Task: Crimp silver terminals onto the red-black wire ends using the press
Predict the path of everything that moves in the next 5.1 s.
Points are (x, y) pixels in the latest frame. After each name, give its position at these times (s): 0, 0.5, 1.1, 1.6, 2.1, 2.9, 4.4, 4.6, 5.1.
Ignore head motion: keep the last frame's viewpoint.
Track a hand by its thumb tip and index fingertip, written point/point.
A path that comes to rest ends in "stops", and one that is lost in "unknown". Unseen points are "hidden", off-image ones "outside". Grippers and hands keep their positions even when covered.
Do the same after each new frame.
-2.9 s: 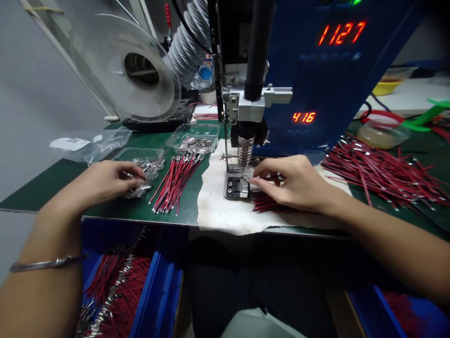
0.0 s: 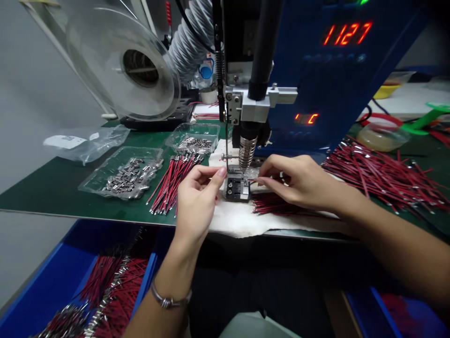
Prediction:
small silver terminal: (227, 172) (240, 176) stops
left hand: (226, 170)/(221, 172) (239, 174)/(237, 174) (241, 175)/(237, 177) stops
right hand: (262, 181)/(262, 180) (258, 184)/(255, 183) (255, 181)/(253, 181) stops

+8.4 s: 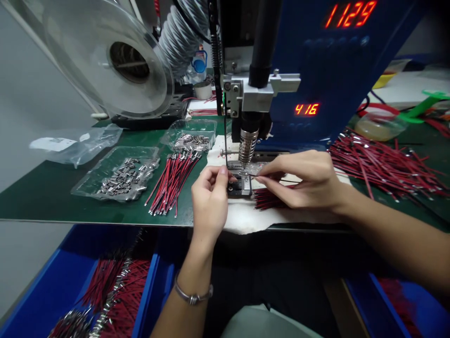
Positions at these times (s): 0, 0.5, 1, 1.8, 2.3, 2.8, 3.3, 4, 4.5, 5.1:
red-black wire: (256, 177) (259, 174) (252, 185) (172, 176) hidden hidden hidden hidden hidden hidden
small silver terminal: (240, 173) (248, 164) (237, 176) hidden hidden hidden hidden hidden hidden hidden
small silver terminal: hidden hidden hidden hidden hidden hidden hidden (226, 161) (241, 170) (242, 170)
left hand: (226, 167)/(229, 177) (244, 188)/(248, 193) (276, 202)/(274, 200) (178, 173)/(170, 174) (162, 163)/(149, 165) (140, 169)/(133, 166) (148, 170)/(140, 173) (226, 161)/(223, 158) (239, 170)/(237, 167) (241, 171)/(238, 169)
right hand: (263, 181)/(261, 181) (265, 183)/(270, 188) (262, 192)/(266, 195) (274, 189)/(266, 195) (272, 188)/(268, 195) (275, 185)/(267, 189) (273, 180)/(266, 183) (262, 176)/(256, 174) (261, 178)/(252, 177) (262, 176)/(252, 175)

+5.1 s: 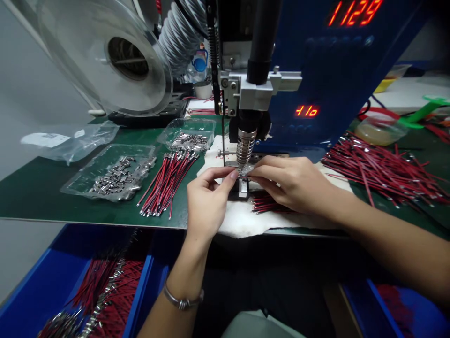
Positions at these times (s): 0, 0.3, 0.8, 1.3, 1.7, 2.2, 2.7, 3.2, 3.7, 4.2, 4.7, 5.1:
right hand: (260, 178)/(250, 177) (260, 178)/(251, 178) (252, 175)/(249, 178) (254, 175)/(248, 176) (253, 175)/(248, 175) (255, 175)/(252, 177) stops

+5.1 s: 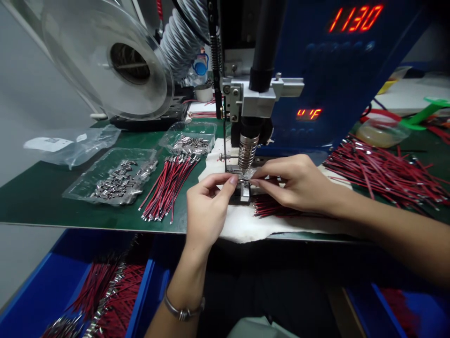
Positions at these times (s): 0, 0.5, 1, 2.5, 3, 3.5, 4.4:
red-black wire: (257, 179) (258, 179) (257, 179) (258, 179) (259, 179) (260, 180) (254, 189)
left hand: (238, 178)/(236, 179) (240, 178)/(238, 180) (240, 178)/(238, 180) (225, 170)/(225, 191) (227, 171)/(226, 192) (213, 171)/(221, 189) (262, 200)/(267, 195)
right hand: (258, 182)/(252, 184) (259, 181)/(251, 183) (260, 182)/(251, 184) (259, 182)/(252, 184) (260, 183)/(253, 184) (263, 185)/(257, 185) (266, 191)/(259, 193)

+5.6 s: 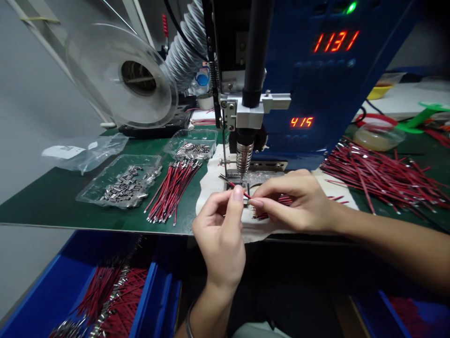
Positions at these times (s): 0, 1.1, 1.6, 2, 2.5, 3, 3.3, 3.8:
red-black wire: (243, 194) (174, 179) hidden hidden hidden hidden hidden hidden
red-black wire: hidden hidden hidden hidden (265, 195) (256, 184) stops
small silver terminal: hidden hidden hidden hidden (177, 159) (238, 178) (241, 181) (241, 181)
left hand: (238, 191)/(241, 198) (181, 169)/(170, 177) (154, 158)/(143, 161) (149, 181)/(136, 175) (177, 162)/(176, 163) (237, 176)/(232, 177) (239, 180)/(236, 180) (239, 181)/(237, 180)
right hand: (256, 204)/(257, 210) (269, 199)/(271, 199) (272, 204)/(266, 202) (273, 199)/(266, 204) (275, 193)/(267, 199) (260, 185)/(254, 186) (254, 185)/(252, 186) (252, 183)/(254, 186)

